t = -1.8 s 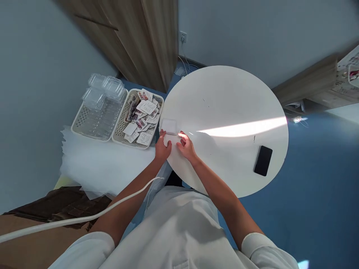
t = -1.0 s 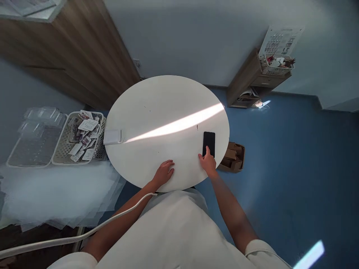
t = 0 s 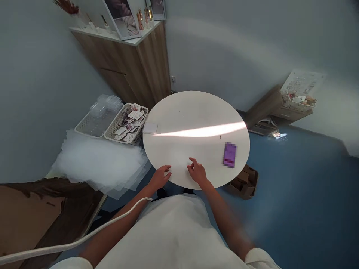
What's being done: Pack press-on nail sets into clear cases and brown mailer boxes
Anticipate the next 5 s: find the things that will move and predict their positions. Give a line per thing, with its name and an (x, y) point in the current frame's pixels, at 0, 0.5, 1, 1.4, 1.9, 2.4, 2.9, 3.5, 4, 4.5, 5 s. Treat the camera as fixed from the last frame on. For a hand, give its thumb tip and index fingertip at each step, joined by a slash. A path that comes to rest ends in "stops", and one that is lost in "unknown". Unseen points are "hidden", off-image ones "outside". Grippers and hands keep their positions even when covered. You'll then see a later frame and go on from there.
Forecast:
brown cardboard mailer box: (27, 220) (27, 220) (27, 220) (27, 220) (26, 228) (22, 221) (17, 219) (3, 223) (43, 198) (118, 160) (179, 153)
left hand: (171, 172)/(172, 167) (120, 186)/(122, 180) (94, 188)/(97, 181) (56, 198)/(40, 198) (52, 202)/(60, 202) (27, 216)/(35, 211) (26, 232)/(44, 226) outside/(18, 240) (0, 246)/outside (82, 188)/(81, 181) (151, 159)/(148, 154)
right hand: (190, 167)/(190, 159) (137, 181)/(134, 174) (110, 181)/(106, 177) (68, 196)/(55, 185) (64, 206)/(51, 199) (44, 211)/(44, 204) (36, 210)/(38, 201) (12, 222)/(34, 215) (38, 194)/(48, 189) (124, 160)/(125, 156) (192, 158)/(192, 147)

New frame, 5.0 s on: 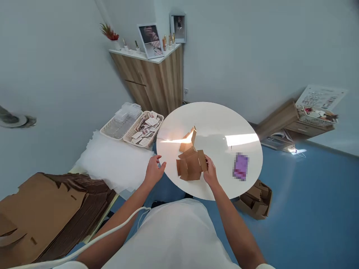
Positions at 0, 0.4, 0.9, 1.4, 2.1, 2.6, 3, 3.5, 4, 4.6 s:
brown cardboard mailer box: (190, 159) (199, 161) (199, 165) (202, 163) (201, 162) (200, 161) (198, 164) (194, 169) stops
left hand: (164, 163)/(161, 158) (183, 170)/(177, 164) (180, 168)/(180, 165) (187, 174)/(184, 158) (184, 172)/(190, 173) (190, 172)/(196, 157) (188, 174)/(197, 159) (176, 176)/(175, 160) (175, 170)/(177, 168) (180, 170)/(179, 169)
right hand: (203, 165)/(204, 154) (214, 170)/(218, 162) (220, 175)/(221, 173) (218, 180)/(228, 178) (218, 155)/(222, 155) (217, 156)/(217, 155) (209, 167)/(217, 158) (197, 189)/(203, 168) (195, 189)/(203, 168) (190, 190)/(199, 167)

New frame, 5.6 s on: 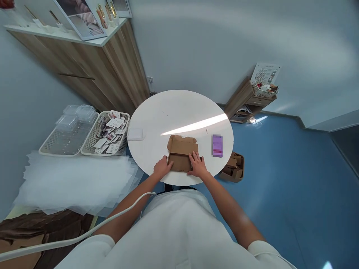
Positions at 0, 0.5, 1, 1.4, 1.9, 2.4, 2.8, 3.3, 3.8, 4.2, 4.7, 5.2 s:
clear plastic case with white nail card: (135, 134) (135, 134) (135, 134) (135, 134) (135, 134) (135, 134) (135, 134) (135, 134) (138, 135) (147, 144) (168, 152) (188, 154)
brown cardboard mailer box: (181, 156) (183, 154) (184, 152) (186, 151) (187, 151) (190, 150) (190, 148) stops
left hand: (172, 163)/(166, 158) (181, 171)/(176, 149) (183, 172)/(174, 150) (187, 171)/(177, 149) (179, 166)/(176, 162) (179, 162)/(175, 159) (180, 163)/(175, 159) (142, 149)/(136, 144) (139, 141)/(133, 136) (140, 145)/(139, 146) (159, 156)/(158, 154) (184, 157)/(184, 153)
right hand: (188, 175)/(189, 155) (192, 169)/(189, 149) (205, 154)/(200, 155) (195, 157)/(196, 155) (199, 158)/(198, 156) (200, 159)/(199, 157) (203, 157)/(203, 156) (160, 154)/(162, 150) (142, 137)/(147, 134) (149, 145)/(150, 142) (169, 158)/(171, 153) (195, 160)/(194, 154)

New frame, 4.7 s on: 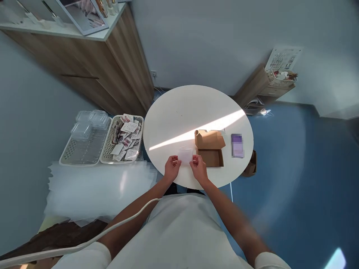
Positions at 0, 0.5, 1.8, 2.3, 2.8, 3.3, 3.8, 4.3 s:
clear plastic case with white nail card: (186, 155) (205, 155) (197, 157) (197, 157) (197, 157) (197, 157) hidden hidden
brown cardboard mailer box: (210, 150) (210, 150) (210, 150) (206, 146) (203, 150) (202, 161) (199, 166) (196, 167)
left hand: (180, 161)/(178, 158) (206, 161)/(204, 156) (192, 147)/(189, 150) (189, 142)/(194, 142) (188, 147)/(193, 147) (180, 153)/(192, 155) (187, 159)/(188, 162) (186, 166)/(182, 163)
right hand: (191, 163)/(192, 157) (216, 163)/(215, 157) (226, 145)/(222, 146) (221, 139)/(214, 138) (220, 149)/(214, 145) (215, 167)/(213, 157) (217, 174)/(211, 166) (210, 174)/(210, 170)

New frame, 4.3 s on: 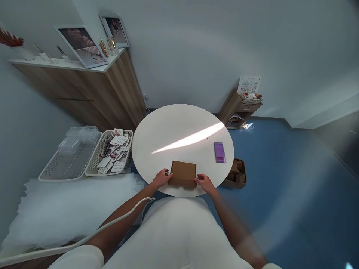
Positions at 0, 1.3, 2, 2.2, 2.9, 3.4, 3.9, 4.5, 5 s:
brown cardboard mailer box: (183, 174) (186, 173) (191, 167) (191, 168) (189, 167) (188, 173) (185, 176) (186, 171) (196, 168)
left hand: (172, 174)/(169, 172) (178, 184)/(177, 171) (185, 169)/(185, 162) (186, 169)/(185, 162) (186, 167)/(184, 160) (184, 164)/(183, 165) (177, 177)/(175, 169) (175, 168)/(174, 165) (185, 174)/(182, 167)
right hand: (195, 179)/(196, 177) (198, 189)/(198, 177) (211, 162)/(206, 160) (210, 162)/(206, 159) (208, 162)/(205, 157) (204, 163)/(201, 164) (198, 173)/(197, 169) (196, 170)/(197, 166) (200, 174)/(206, 167)

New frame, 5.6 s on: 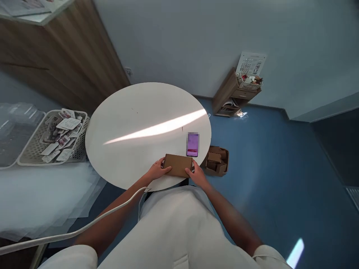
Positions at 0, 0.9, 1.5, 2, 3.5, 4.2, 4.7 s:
brown cardboard mailer box: (178, 166) (230, 159) (230, 159) (230, 159) hidden hidden hidden
white press-on nail set card: hidden hidden hidden hidden (39, 149) (29, 149) (36, 171)
left hand: (170, 168)/(167, 158) (233, 167)/(226, 159) (170, 173)/(168, 166) (89, 213)/(94, 203) (9, 152)/(39, 152) (23, 153)/(30, 149) (32, 186)/(29, 173)
right hand: (186, 169)/(190, 159) (231, 174)/(242, 168) (188, 174)/(186, 167) (116, 198)/(119, 193) (49, 156)/(49, 150) (46, 151)/(40, 147) (47, 173)/(48, 166)

